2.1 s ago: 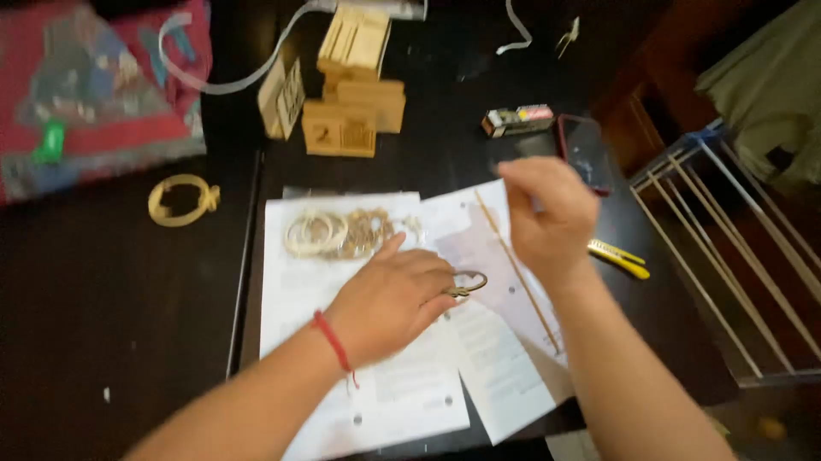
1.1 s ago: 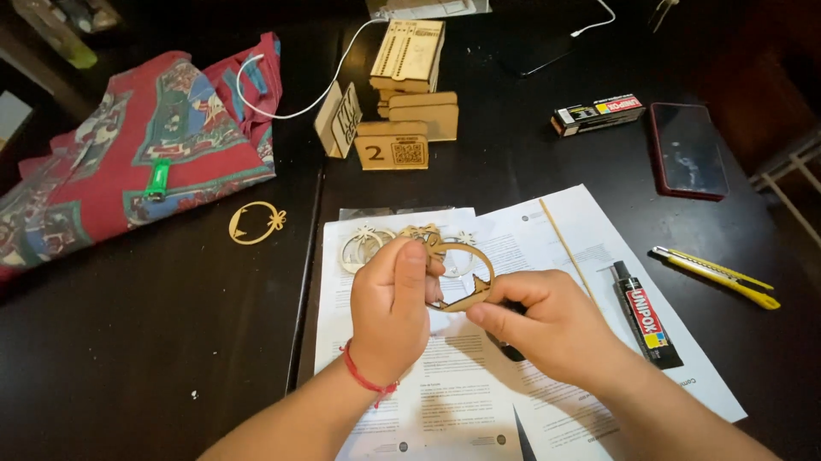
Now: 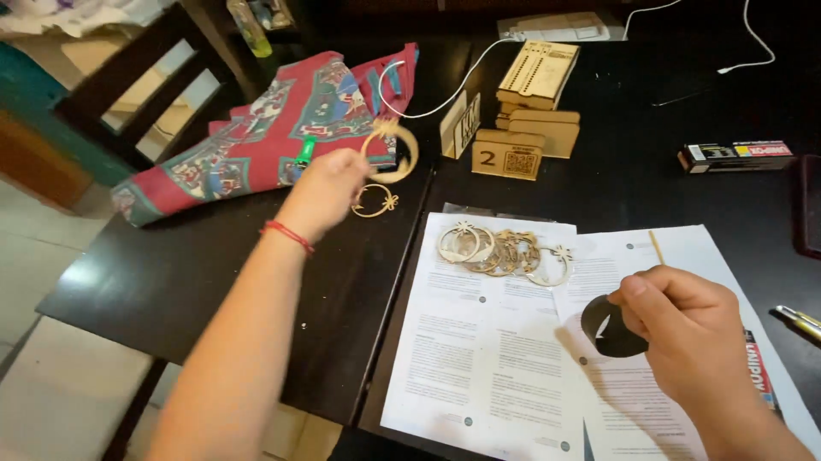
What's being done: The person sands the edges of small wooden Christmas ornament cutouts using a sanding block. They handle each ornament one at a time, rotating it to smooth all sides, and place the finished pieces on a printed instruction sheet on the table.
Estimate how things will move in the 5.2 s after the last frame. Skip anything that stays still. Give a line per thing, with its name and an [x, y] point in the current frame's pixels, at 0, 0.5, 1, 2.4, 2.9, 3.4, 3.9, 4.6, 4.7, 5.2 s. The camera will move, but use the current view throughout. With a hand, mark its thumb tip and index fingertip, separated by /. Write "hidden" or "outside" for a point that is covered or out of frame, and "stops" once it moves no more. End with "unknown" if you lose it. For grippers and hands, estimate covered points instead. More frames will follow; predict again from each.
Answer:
wooden ring ornament with bow: [389, 151] [369, 199] [376, 196] stops
wooden ring ornament with bow: [458, 243] [458, 243] [458, 243] [458, 243] [451, 238] [449, 234] [448, 228] [561, 267] [570, 261] [573, 273]
dark gray sandpaper strip: [611, 328] [612, 328] [608, 331] [656, 264] [657, 287] stops
clear plastic film piece: hidden hidden hidden hidden [460, 230] [462, 224] [462, 212] [575, 262] [580, 253] [563, 258]
left hand: [362, 166]/[366, 182] [355, 179]/[347, 187] [379, 181]/[381, 165] [477, 261]/[469, 188] [456, 224]/[453, 217] [452, 223]/[452, 220] [444, 208]/[446, 205] [531, 255]/[532, 258] [529, 249]/[525, 238] [526, 274]/[533, 263]
right hand: [632, 281]/[624, 314] [612, 292]/[600, 309] [601, 300]/[595, 325] [687, 277]/[662, 236] [608, 320]/[586, 291] [595, 312]/[588, 280] [592, 303]/[587, 272] [594, 278]/[583, 294] [609, 272]/[593, 287] [613, 271]/[600, 293]

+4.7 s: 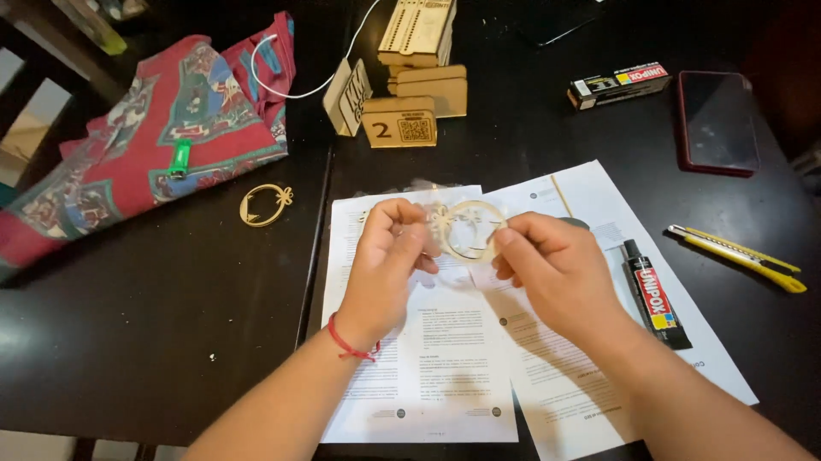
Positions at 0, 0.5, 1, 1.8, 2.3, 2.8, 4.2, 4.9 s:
wooden ring ornament with bow: [470, 229] [471, 239] [452, 267] [474, 278] [477, 279] [440, 280] [455, 256] [428, 270]
clear plastic film piece: [462, 225] [441, 234] [433, 264] [464, 253] [457, 241] [510, 191] [365, 235] [365, 235]
left hand: [421, 228]/[417, 216] [422, 255]/[431, 241] [440, 273]/[442, 267] [460, 283]/[462, 279] [453, 289]/[473, 263] [443, 266]/[455, 253] [434, 298]/[441, 219] [435, 310]/[432, 222]
right hand: [502, 235]/[490, 254] [507, 232]/[500, 258] [479, 268]/[480, 277] [513, 254]/[516, 276] [512, 238]/[512, 274] [594, 180]/[584, 208] [487, 262]/[474, 278] [504, 246]/[507, 205]

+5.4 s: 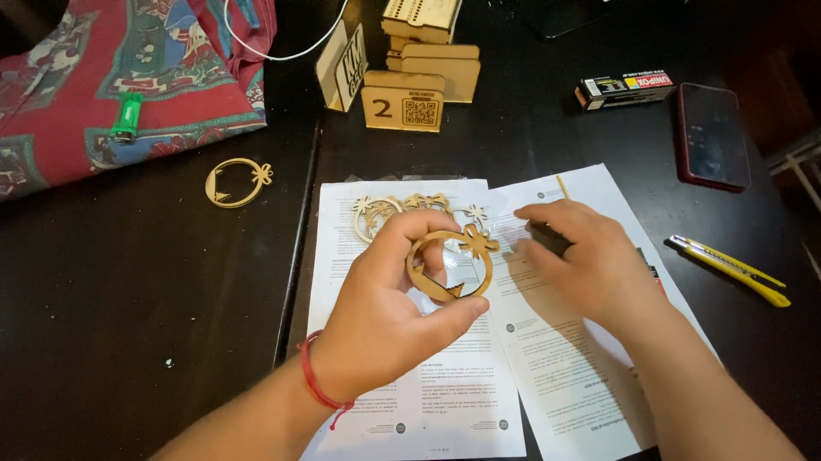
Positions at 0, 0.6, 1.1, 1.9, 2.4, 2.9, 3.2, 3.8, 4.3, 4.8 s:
wooden ring ornament with bow: [450, 265] [459, 271] [467, 274] [464, 251] [457, 251] [464, 255] [472, 256] [485, 261] [475, 292] [477, 324]
dark gray sandpaper strip: [549, 238] [542, 257] [532, 272] [477, 259] [541, 271] [523, 292] [511, 279] [543, 267] [587, 245] [568, 264]
left hand: [480, 305]/[457, 231] [477, 286]/[470, 241] [482, 292]/[485, 238] [463, 294]/[455, 209] [439, 245]/[464, 258] [447, 268]/[474, 270] [459, 265]/[484, 262] [472, 279]/[491, 277] [481, 292]/[474, 317] [493, 338]/[507, 313]
right hand: [525, 243]/[518, 219] [521, 273]/[547, 261] [511, 269]/[519, 274] [504, 273]/[500, 267] [538, 270]/[533, 267] [536, 268]/[522, 268] [542, 273]/[529, 269] [554, 265]/[551, 262] [622, 221]/[606, 237] [600, 222]/[577, 250]

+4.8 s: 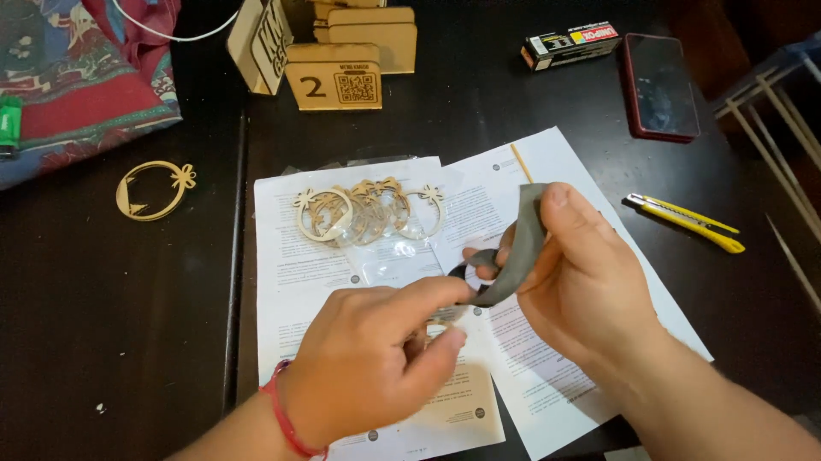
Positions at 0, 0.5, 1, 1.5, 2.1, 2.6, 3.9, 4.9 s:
wooden ring ornament with bow: [434, 320] [422, 346] [414, 324] [456, 299] [451, 323] [490, 351] [494, 327] [491, 327]
dark gray sandpaper strip: [511, 256] [455, 274] [460, 280] [604, 198] [540, 361] [541, 334] [548, 313] [519, 299]
left hand: [452, 333]/[464, 303] [430, 288]/[451, 294] [434, 285]/[450, 282] [445, 299]/[466, 270] [415, 336]/[465, 277] [487, 388]/[466, 318] [494, 412]/[503, 352] [490, 412]/[503, 353]
right hand: [553, 191]/[533, 224] [485, 276]/[472, 206] [450, 306]/[437, 248] [587, 183]/[631, 177] [564, 390]/[541, 359] [551, 363]/[532, 334] [566, 344]/[525, 317] [519, 335]/[496, 300]

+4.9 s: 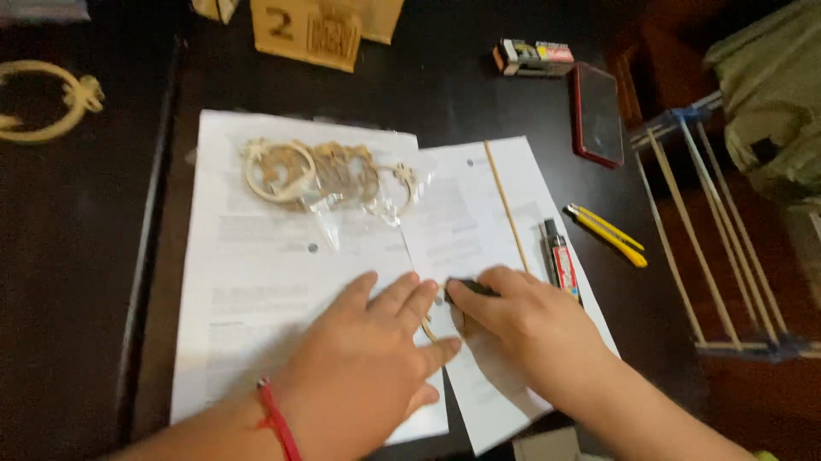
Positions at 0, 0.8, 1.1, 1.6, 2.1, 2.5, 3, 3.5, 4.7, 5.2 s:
dark gray sandpaper strip: [472, 288] [475, 295] [484, 306] [492, 327] [491, 314] [499, 308] [483, 329] [498, 306] [483, 293] [468, 286]
right hand: [469, 323]/[450, 288] [474, 327]/[453, 293] [488, 337]/[468, 307] [503, 353]/[474, 329] [501, 337]/[475, 319] [510, 325]/[483, 312] [496, 350]/[467, 331] [512, 324]/[484, 310] [492, 323]/[463, 292] [475, 320]/[452, 286]

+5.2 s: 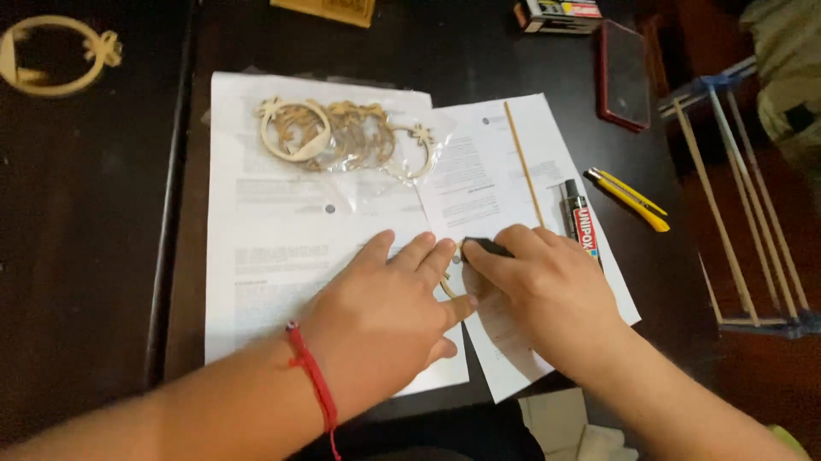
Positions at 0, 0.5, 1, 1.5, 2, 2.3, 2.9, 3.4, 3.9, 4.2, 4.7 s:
wooden ring ornament with bow: [458, 269] [457, 269] [459, 273] [462, 274] [459, 276] [466, 274] [484, 301] [478, 285] [481, 287] stops
dark gray sandpaper strip: [485, 247] [490, 244] [497, 254] [501, 257] [491, 250] [513, 280] [515, 278] [521, 276] [522, 299] [525, 303] [519, 298]
left hand: [450, 350]/[471, 297] [446, 348]/[473, 293] [448, 351]/[474, 299] [447, 351]/[473, 300] [448, 352]/[472, 303] [455, 349]/[476, 299] [468, 329]/[486, 283] [480, 324]/[458, 289] [480, 323]/[477, 273] [478, 327]/[473, 274] [477, 330]/[476, 274]
right hand: [491, 280]/[469, 247] [486, 274]/[471, 244] [494, 281]/[477, 254] [513, 284]/[484, 258] [492, 276]/[475, 251] [513, 307]/[497, 280] [533, 293]/[522, 269] [510, 296]/[503, 270] [540, 327]/[501, 288] [537, 339]/[507, 291] [520, 336]/[500, 286]

